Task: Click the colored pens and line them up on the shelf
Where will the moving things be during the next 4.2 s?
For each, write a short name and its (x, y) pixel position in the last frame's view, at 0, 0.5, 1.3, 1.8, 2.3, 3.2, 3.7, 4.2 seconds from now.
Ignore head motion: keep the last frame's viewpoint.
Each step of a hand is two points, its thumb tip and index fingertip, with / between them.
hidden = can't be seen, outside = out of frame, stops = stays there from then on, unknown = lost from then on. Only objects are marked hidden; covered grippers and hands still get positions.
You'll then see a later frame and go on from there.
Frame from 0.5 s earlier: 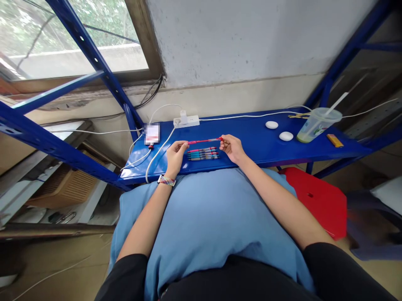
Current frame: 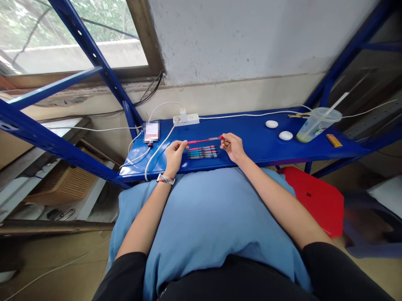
left hand: (188, 141)/(188, 147) (191, 143)/(191, 151) (195, 147)/(193, 140) (191, 144)/(193, 145) stops
right hand: (220, 134)/(225, 139) (214, 139)/(214, 141) (214, 137)/(216, 143) (214, 137)/(215, 142) (214, 136)/(216, 140) (219, 136)/(213, 133) stops

